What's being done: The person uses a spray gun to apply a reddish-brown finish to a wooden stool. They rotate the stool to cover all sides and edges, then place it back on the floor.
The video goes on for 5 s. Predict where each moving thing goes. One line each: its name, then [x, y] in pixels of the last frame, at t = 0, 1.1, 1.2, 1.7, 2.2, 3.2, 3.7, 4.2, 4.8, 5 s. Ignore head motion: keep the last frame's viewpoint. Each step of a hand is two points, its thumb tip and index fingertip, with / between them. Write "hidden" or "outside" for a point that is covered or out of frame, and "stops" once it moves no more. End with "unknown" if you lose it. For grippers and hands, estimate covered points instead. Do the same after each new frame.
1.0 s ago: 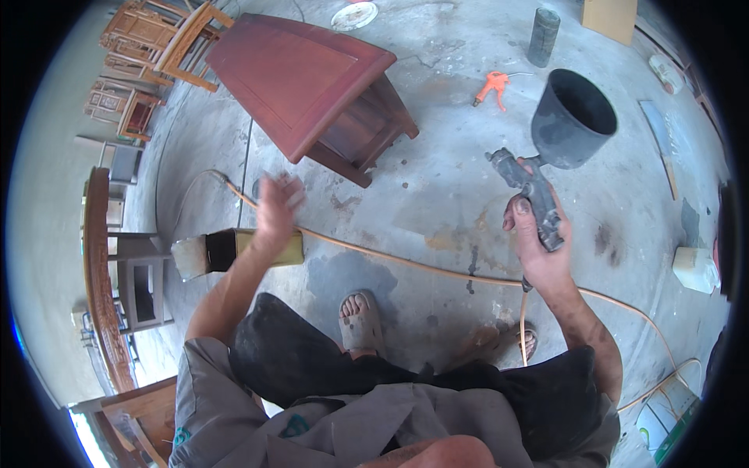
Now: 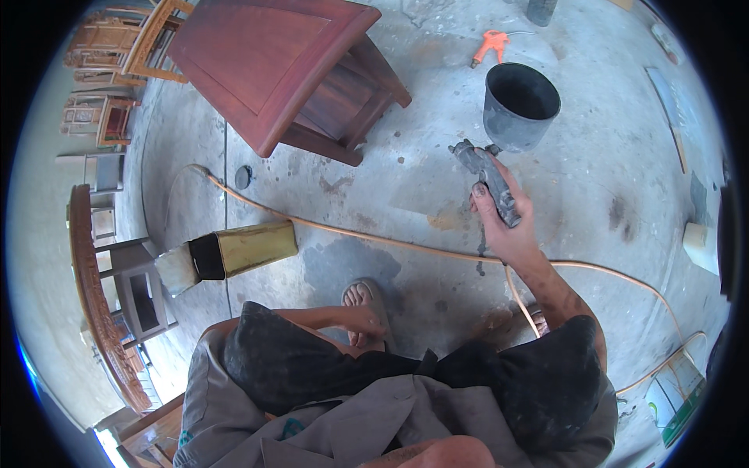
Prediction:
gray spray gun with black cup: [497, 154] [482, 169] [458, 179] [505, 154] [478, 179] [512, 127] outside outside outside outside
reddish-brown wooden stool: [287, 68] [287, 68] [287, 68] [287, 68] [287, 68] [270, 17] outside outside outside outside
left hand: [385, 330]/[371, 339] [387, 328]/[372, 336] [386, 329]/[371, 338] [388, 330]/[374, 339] [394, 318]/[383, 326] [299, 23]/[295, 30] outside outside outside outside
right hand: [475, 189]/[479, 156] [460, 228]/[457, 174] [446, 242]/[437, 185] [482, 232]/[477, 159] [464, 264]/[451, 193] [485, 182]/[490, 138] [400, 66]/[390, 10] [351, 48]/outside [353, 42]/outside [348, 26]/outside

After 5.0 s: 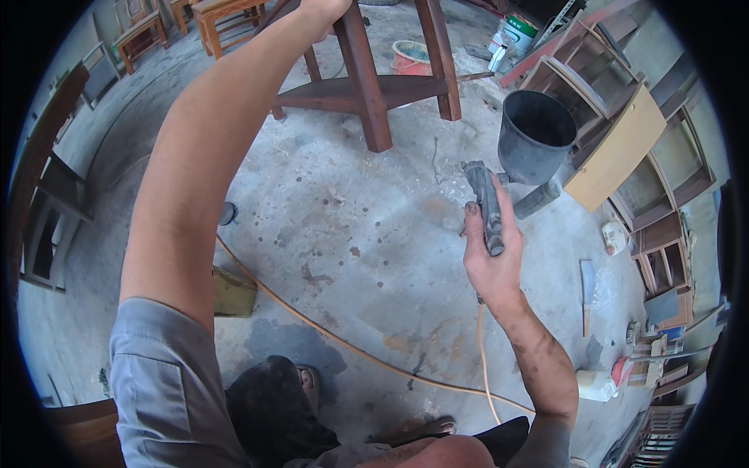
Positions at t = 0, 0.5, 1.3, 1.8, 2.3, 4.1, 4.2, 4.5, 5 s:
gray spray gun with black cup: [503, 178] [503, 196] [498, 231] [496, 274] [467, 269] [558, 208] [557, 213] [553, 228] [554, 199]
reddish-brown wooden stool: [365, 58] [355, 34] [376, 74] [385, 129] [380, 133] stops
left hand: outside outside [371, 42]/[357, 54] [427, 197]/[395, 175] [391, 252]/[376, 204] [324, 418]/[342, 404] stops
right hand: [469, 212]/[482, 178] [493, 221]/[482, 196] [469, 262]/[483, 230] [467, 291]/[485, 269] [438, 284]/[455, 266] [547, 240]/[532, 213] [546, 246]/[531, 220] [542, 261]/[533, 231] [546, 228]/[529, 203]

